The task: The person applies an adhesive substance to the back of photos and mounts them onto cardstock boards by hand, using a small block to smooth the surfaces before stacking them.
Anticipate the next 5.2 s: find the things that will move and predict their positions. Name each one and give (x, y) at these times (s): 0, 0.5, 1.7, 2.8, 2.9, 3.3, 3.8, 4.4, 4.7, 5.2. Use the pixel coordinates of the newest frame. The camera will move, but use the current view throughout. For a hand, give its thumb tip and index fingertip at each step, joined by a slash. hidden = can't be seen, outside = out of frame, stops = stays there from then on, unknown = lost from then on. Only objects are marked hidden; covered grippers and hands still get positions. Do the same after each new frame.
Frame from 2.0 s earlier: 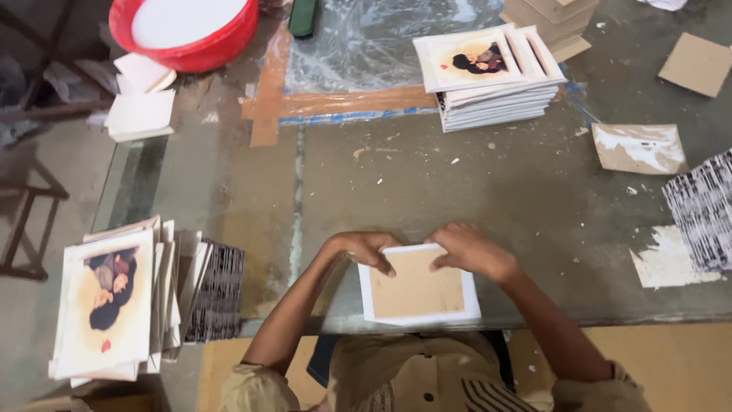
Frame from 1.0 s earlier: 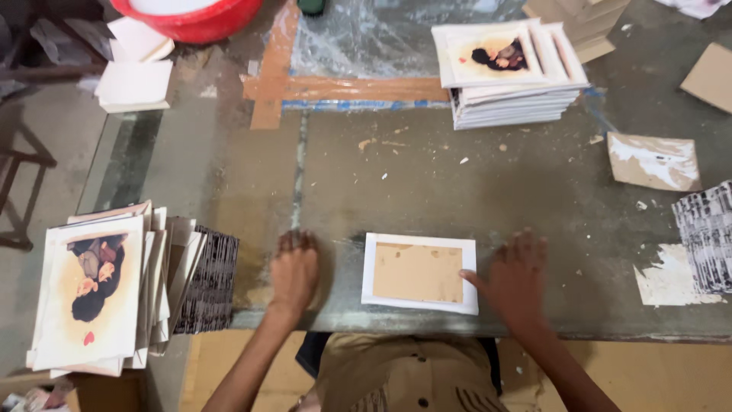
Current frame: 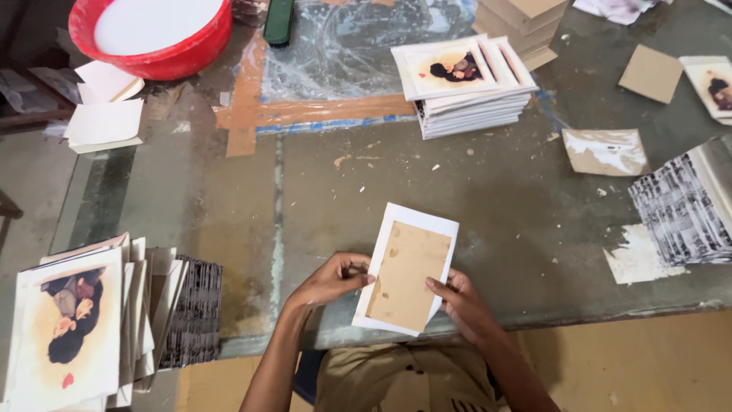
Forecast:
cardboard board with white paper border: (406, 270) (428, 297) (416, 271) (421, 265) (422, 273) (418, 278) (419, 272) (413, 265) (412, 262) (410, 287)
left hand: (376, 278)/(382, 270) (412, 294)/(429, 266) (362, 277)/(356, 245) (400, 256)/(392, 274) (395, 244)/(386, 266) (374, 222)/(388, 240) (386, 222)/(397, 235) (383, 226)/(386, 226) (389, 221)/(389, 220) (400, 258)/(406, 236)
right hand: (430, 279)/(424, 270) (434, 283)/(433, 264) (444, 268)/(475, 229) (460, 246)/(460, 232) (458, 233)/(438, 234) (442, 225)/(432, 231) (444, 219)/(434, 227) (430, 218)/(426, 219) (430, 227)/(428, 221) (421, 250)/(424, 238)

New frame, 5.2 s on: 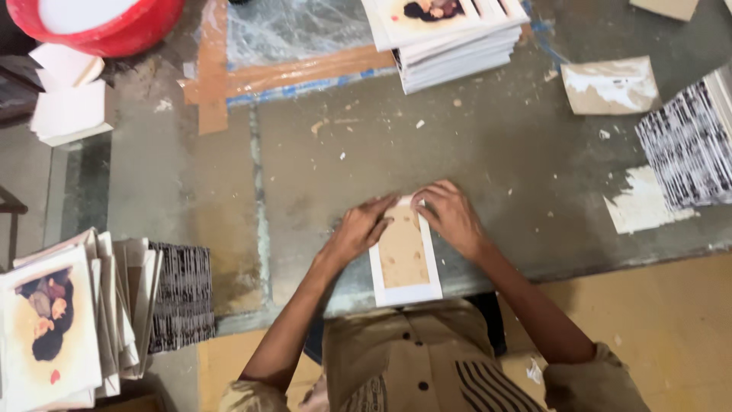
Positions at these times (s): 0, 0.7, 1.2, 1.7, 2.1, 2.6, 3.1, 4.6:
left hand: (390, 218)/(395, 193) (396, 214)/(398, 206) (395, 129)/(373, 101) (415, 162)/(403, 127) (429, 152)/(415, 118) (449, 174)/(446, 139) (413, 168)/(404, 135) (413, 192)/(396, 200)
right hand: (413, 208)/(415, 194) (407, 227)/(407, 199) (389, 254)/(427, 186) (386, 252)/(426, 185) (386, 249)/(431, 183) (389, 244)/(445, 197) (392, 249)/(445, 200) (393, 275)/(448, 217)

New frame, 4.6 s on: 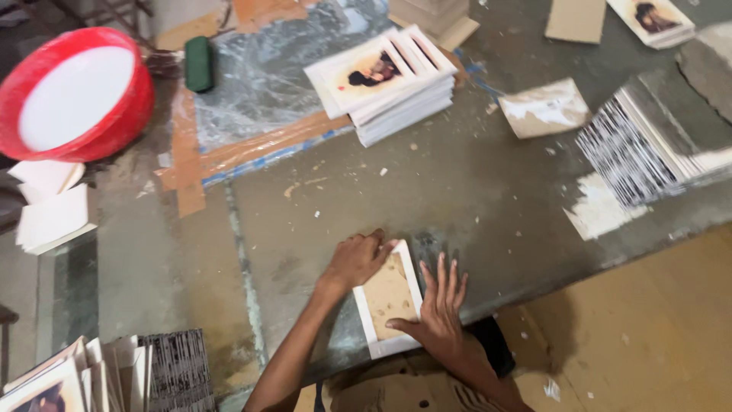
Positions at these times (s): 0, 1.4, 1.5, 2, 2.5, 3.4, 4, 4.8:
cardboard board with white paper border: (389, 299) (372, 256) (374, 257) (373, 256) (378, 254) (377, 256) (377, 263) (385, 284)
left hand: (392, 242)/(379, 251) (335, 233)/(343, 233) (338, 233)/(342, 233) (341, 233)/(340, 231) (344, 232)/(341, 230) (369, 218)/(370, 220) (366, 232)/(358, 211) (357, 260)/(358, 245)
right hand: (386, 325)/(428, 260) (393, 216)/(383, 218) (398, 211)/(386, 216) (392, 213)/(387, 217) (396, 209)/(389, 211) (391, 216)/(388, 215) (392, 224)/(391, 212) (386, 252)/(379, 239)

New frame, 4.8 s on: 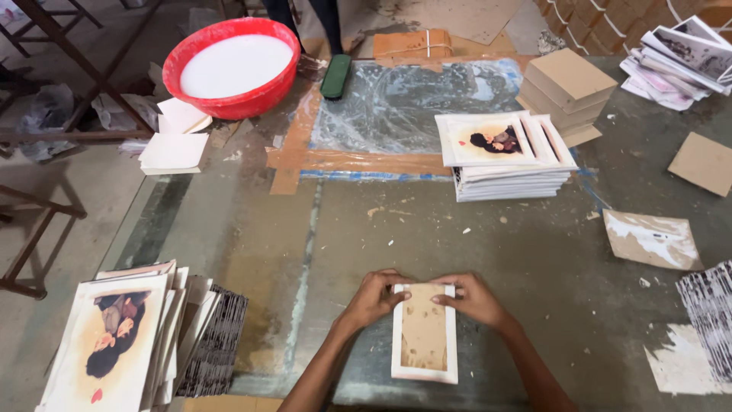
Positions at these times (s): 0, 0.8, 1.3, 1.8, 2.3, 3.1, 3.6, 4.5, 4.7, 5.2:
cardboard board with white paper border: (424, 332) (426, 340) (418, 336) (416, 338) (407, 351) (422, 346) (420, 355) (395, 303) (45, 313) (63, 358)
left hand: (408, 298)/(413, 284) (421, 312)/(424, 283) (411, 311)/(420, 292) (408, 316)/(420, 302) (389, 240)/(394, 235) (454, 286)/(450, 252) (490, 307)/(499, 272) (362, 302)/(358, 300) (137, 369)/(123, 365) outside
right hand: (434, 302)/(430, 287) (438, 310)/(432, 296) (438, 313)/(431, 297) (425, 320)/(431, 297) (417, 340)/(423, 311) (430, 326)/(476, 296) (432, 332)/(485, 304) (446, 371)/(485, 335) (441, 351)/(481, 316) (433, 350)/(464, 311)

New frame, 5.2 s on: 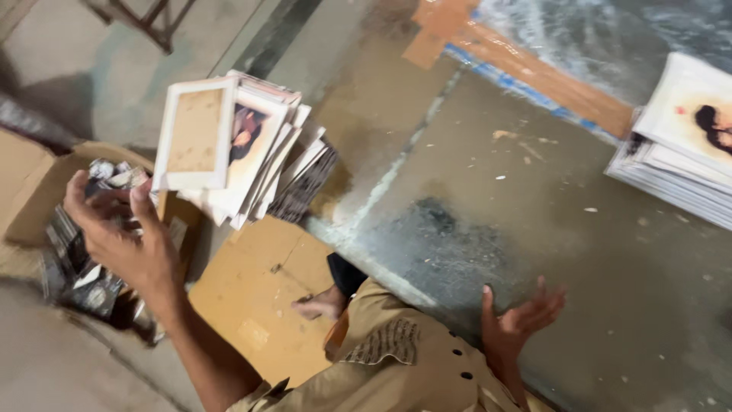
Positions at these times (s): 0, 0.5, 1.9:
cardboard board with white paper border: (196, 134) (199, 178) hidden
couple photo print with white border: (709, 122) (709, 122) (661, 137)
left hand: (154, 185)/(99, 169) (219, 230)/(213, 211) (619, 156)/(661, 151)
right hand: (487, 293)/(542, 281) (476, 293)/(525, 278) (519, 293)/(555, 283)

